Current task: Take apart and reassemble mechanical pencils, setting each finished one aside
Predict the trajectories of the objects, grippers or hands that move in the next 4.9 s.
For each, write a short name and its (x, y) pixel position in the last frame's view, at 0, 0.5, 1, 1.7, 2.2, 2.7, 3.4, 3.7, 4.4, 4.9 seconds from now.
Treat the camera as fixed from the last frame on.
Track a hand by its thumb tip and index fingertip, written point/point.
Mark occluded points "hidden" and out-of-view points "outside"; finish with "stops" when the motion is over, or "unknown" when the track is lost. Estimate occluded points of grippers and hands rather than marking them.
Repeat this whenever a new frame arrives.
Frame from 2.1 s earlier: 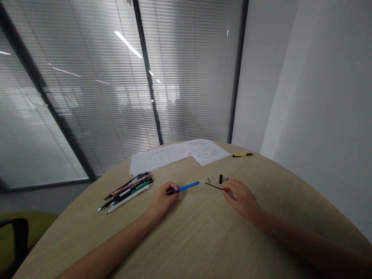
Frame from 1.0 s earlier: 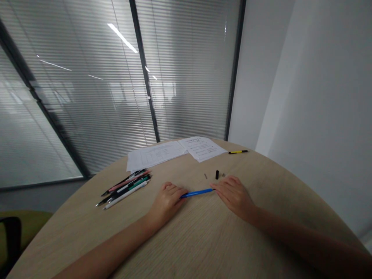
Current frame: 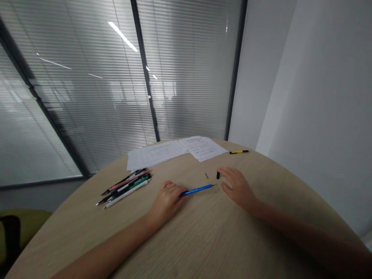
blue mechanical pencil: (196, 190) (191, 186) (187, 182) (189, 184) (192, 190) (183, 179) (184, 180) stops
black rubber grip sleeve: (218, 175) (216, 172) (212, 168) (207, 175) (201, 188) (192, 172) (193, 174) (194, 174) (196, 178) (196, 178)
small metal spring: (206, 176) (206, 176) (206, 176) (206, 176) (206, 176) (208, 179) (209, 184) (210, 183) (212, 169) (210, 173)
left hand: (186, 194)/(188, 192) (184, 192)/(186, 189) (180, 189)/(182, 185) (182, 189)/(184, 187) (184, 193)/(187, 192) (178, 185)/(179, 182) (179, 185)/(180, 183) stops
right hand: (223, 181)/(216, 172) (218, 171)/(215, 170) (216, 169)/(214, 166) (211, 175)/(209, 172) (206, 189)/(204, 187) (211, 183)/(204, 177) (214, 182)/(209, 186) (214, 182)/(213, 184) (217, 168)/(217, 170) (215, 171)/(215, 173)

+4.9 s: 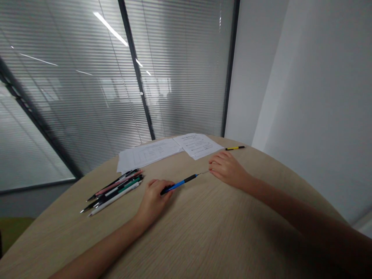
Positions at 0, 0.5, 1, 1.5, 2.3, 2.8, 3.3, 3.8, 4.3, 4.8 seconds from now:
small metal spring: (205, 172) (206, 172) (205, 173) (205, 173) (203, 179) (203, 181) (200, 176) (202, 178) (202, 178) hidden
right hand: (210, 170)/(210, 172) (210, 171)/(211, 172) (209, 172)/(211, 173) (210, 172)/(211, 173) (207, 177)/(208, 180) (206, 179)/(204, 180) (224, 174)/(218, 176) (209, 176)/(205, 176) (209, 178)/(205, 177) (206, 180)/(204, 176)

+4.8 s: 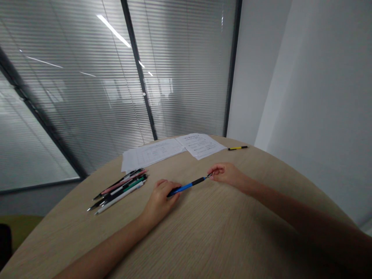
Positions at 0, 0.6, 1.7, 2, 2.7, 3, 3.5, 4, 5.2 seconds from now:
black rubber grip sleeve: (198, 181) (198, 182) (198, 183) (199, 185) (199, 186) (200, 187) (198, 183) (200, 188) (201, 188)
metal pencil tip cone: (209, 176) (208, 177) (207, 180) (207, 182) (207, 184) (208, 184) (206, 181) (208, 186) (209, 186)
right hand: (210, 180)/(207, 175) (212, 178)/(208, 178) (210, 181)/(207, 181) (209, 183)/(207, 184) (207, 185)/(206, 186) (205, 181)/(210, 192) (206, 182)/(202, 175) (207, 182)/(209, 191) (208, 184)/(213, 192)

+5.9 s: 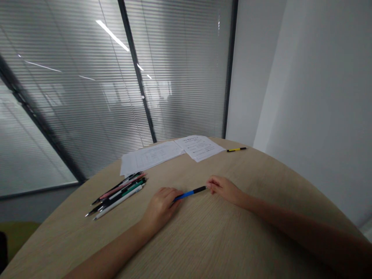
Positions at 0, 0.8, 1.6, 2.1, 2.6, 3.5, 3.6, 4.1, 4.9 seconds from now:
blue mechanical pencil: (189, 193) (185, 191) (213, 162) (219, 163) (222, 166) (223, 166) (223, 166) (223, 166) (227, 165)
black rubber grip sleeve: (199, 190) (198, 188) (213, 174) (220, 175) (222, 178) (222, 178) (222, 178) (222, 178) (234, 171)
metal pencil tip cone: (208, 188) hidden (213, 182) (222, 184) (222, 186) (223, 186) (222, 186) (222, 186) (242, 175)
left hand: (181, 198)/(184, 196) (180, 195)/(181, 192) (173, 187)/(172, 180) (174, 188)/(175, 188) (175, 191)/(176, 190) (189, 210)/(189, 189) stops
right hand: (207, 186)/(209, 189) (205, 188)/(200, 184) (209, 151)/(209, 157) (215, 144)/(213, 149) (220, 142)/(223, 155) (219, 144)/(225, 157) (220, 143)/(225, 156) (219, 144)/(226, 155) (216, 158)/(213, 159)

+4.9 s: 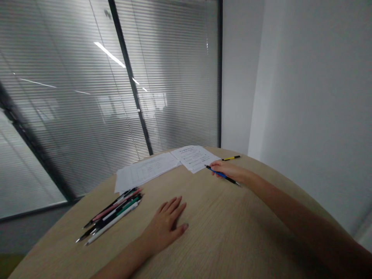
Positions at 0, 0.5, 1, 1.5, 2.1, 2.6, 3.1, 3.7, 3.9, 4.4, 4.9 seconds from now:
blue mechanical pencil: (223, 176) (234, 162) (225, 160) (224, 161) (223, 161) (230, 160) stops
yellow mechanical pencil: (232, 159) (232, 159) hidden hidden hidden (224, 158) (224, 158) (215, 166) (221, 173) (217, 191) (215, 191)
black rubber grip sleeve: (231, 181) hidden hidden hidden hidden hidden hidden hidden hidden (237, 159) (237, 159)
right hand: (212, 169)/(210, 169) (235, 164)/(229, 165) (228, 161)/(225, 163) (227, 161)/(226, 162) (228, 161)/(226, 162) (230, 157)/(226, 158) (226, 156)/(228, 159) (220, 163)/(219, 147) (223, 168)/(219, 154) (213, 156)/(219, 173) (215, 154)/(214, 172)

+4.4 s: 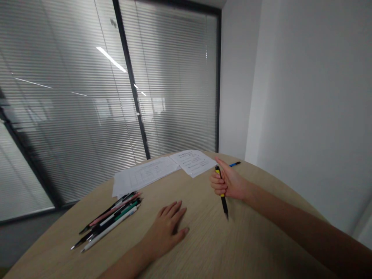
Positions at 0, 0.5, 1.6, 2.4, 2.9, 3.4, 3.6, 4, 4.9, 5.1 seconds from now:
yellow mechanical pencil: (222, 192) (222, 191) (228, 162) stops
left hand: (187, 230)/(186, 209) (187, 230)/(186, 209) (184, 234)/(186, 212) (183, 235)/(186, 212) (183, 236)/(185, 212) (186, 235)/(187, 212) (187, 235)/(187, 212) (188, 233)/(187, 212) (143, 199)/(142, 195) (120, 202)/(121, 199)
right hand: (214, 160)/(220, 176) (216, 158)/(216, 175) (227, 163)/(226, 165) (232, 165)/(227, 165) (235, 166)/(229, 164) (234, 165)/(229, 165) (234, 165)/(229, 164) (232, 175)/(224, 171) (215, 191)/(215, 186) (216, 192)/(215, 186)

